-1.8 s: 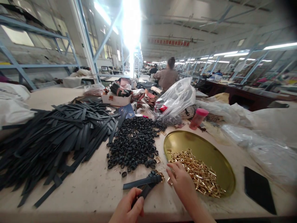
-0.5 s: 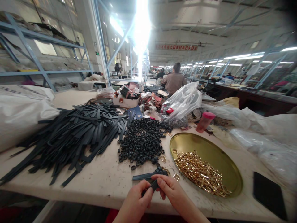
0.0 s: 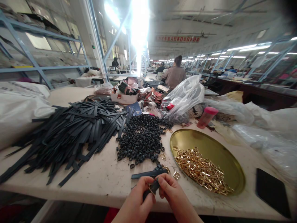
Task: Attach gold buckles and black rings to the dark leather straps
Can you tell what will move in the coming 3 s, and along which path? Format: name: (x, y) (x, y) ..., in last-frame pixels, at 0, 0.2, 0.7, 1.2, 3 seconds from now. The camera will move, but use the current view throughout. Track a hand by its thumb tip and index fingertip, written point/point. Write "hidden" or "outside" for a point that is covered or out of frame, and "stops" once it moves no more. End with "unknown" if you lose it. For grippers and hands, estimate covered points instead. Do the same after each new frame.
dark leather strap: (151, 190) (151, 184) (148, 190) (151, 201) (160, 186)
black ring: (155, 185) (155, 180) (153, 189) (156, 199) hidden
gold buckle: (151, 190) (152, 182) (159, 187) (167, 193) hidden
left hand: (154, 194)/(158, 187) (152, 186)/(151, 177) (150, 188)/(148, 188) (156, 208)/(154, 202) (160, 189)/(161, 195)
right hand: (157, 178)/(156, 184) (155, 181)/(152, 184) (155, 187)/(150, 191) (156, 192)/(161, 192) (163, 186)/(159, 182)

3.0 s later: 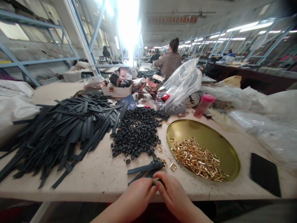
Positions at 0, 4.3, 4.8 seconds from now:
dark leather strap: hidden outside (134, 202)
left hand: (155, 185)/(156, 190) outside (137, 195)/(139, 195)

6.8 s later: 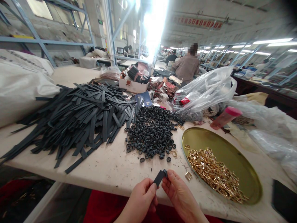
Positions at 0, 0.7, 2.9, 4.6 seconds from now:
dark leather strap: (155, 183) (161, 193) (166, 175) hidden
black ring: (165, 173) (169, 189) (165, 177) hidden
left hand: (156, 184)/(158, 190) (156, 195)/(156, 208) unknown
right hand: (168, 171)/(167, 172) (172, 189)/(167, 186) (167, 180)/(164, 180) (183, 156)/(181, 159)

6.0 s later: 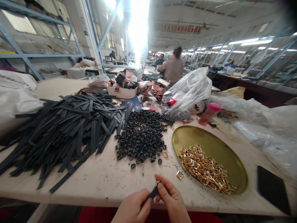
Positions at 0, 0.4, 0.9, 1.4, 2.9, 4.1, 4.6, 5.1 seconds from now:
dark leather strap: (151, 195) (152, 199) (151, 196) (153, 201) (148, 179) (148, 189) (145, 185) (146, 196)
gold buckle: (157, 183) (155, 187) (152, 193) (151, 202) hidden (146, 193) hidden hidden
black ring: (160, 161) (160, 161) (160, 161) (160, 161) (160, 161) (160, 161) (157, 163) (151, 191)
left hand: (152, 199)/(154, 209) (151, 204)/(155, 213) (152, 202)/(152, 207) (154, 201)/(153, 210) (150, 177)/(148, 186) (146, 195)/(150, 190) (146, 184)/(148, 185) (150, 195)/(151, 202)
right hand: (159, 184)/(155, 176) (158, 186)/(155, 184) (154, 193)/(154, 195) (156, 196)/(153, 201) (165, 146)/(164, 148) (166, 170)/(165, 170) (157, 165)/(158, 169) (151, 190)/(150, 190)

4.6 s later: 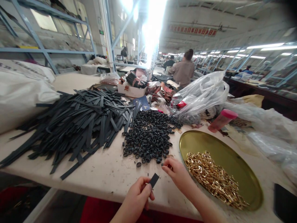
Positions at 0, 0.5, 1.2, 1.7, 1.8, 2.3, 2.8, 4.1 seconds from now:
dark leather strap: (151, 184) (152, 195) (154, 208) (155, 203) (156, 203) (160, 213) (157, 222) outside
gold buckle: hidden hidden (155, 202) (166, 193) (168, 193) hidden hidden hidden
black ring: (163, 164) (157, 192) (158, 206) (160, 199) (161, 198) hidden hidden hidden
left hand: (153, 183)/(154, 184) (157, 194)/(157, 202) (157, 207)/(154, 194) (160, 206)/(156, 206) (160, 207)/(157, 206) outside/(163, 217) outside outside
right hand: (164, 166)/(164, 170) (158, 190)/(157, 190) (162, 208)/(155, 204) (164, 201)/(164, 203) (164, 193)/(164, 199) (163, 207)/(164, 214) (161, 208)/(163, 216) outside

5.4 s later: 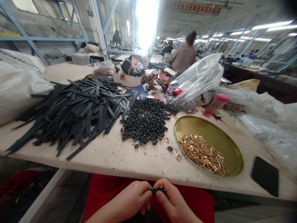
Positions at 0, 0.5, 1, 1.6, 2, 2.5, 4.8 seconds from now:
dark leather strap: (154, 192) (151, 186) (153, 180) (152, 172) (153, 177) (149, 178) (137, 151)
black ring: hidden hidden hidden (156, 171) (157, 176) hidden (150, 156)
left hand: (152, 194)/(152, 206) (149, 193)/(149, 200) (152, 186)/(153, 194) (150, 174)/(148, 183) (151, 180)/(152, 188) (146, 181)/(149, 187) (143, 160)/(139, 166)
right hand: (157, 191)/(155, 194) (155, 188)/(152, 187) (157, 178)/(153, 181) (159, 166)/(153, 169) (157, 178)/(151, 173) (153, 184)/(146, 175) unknown

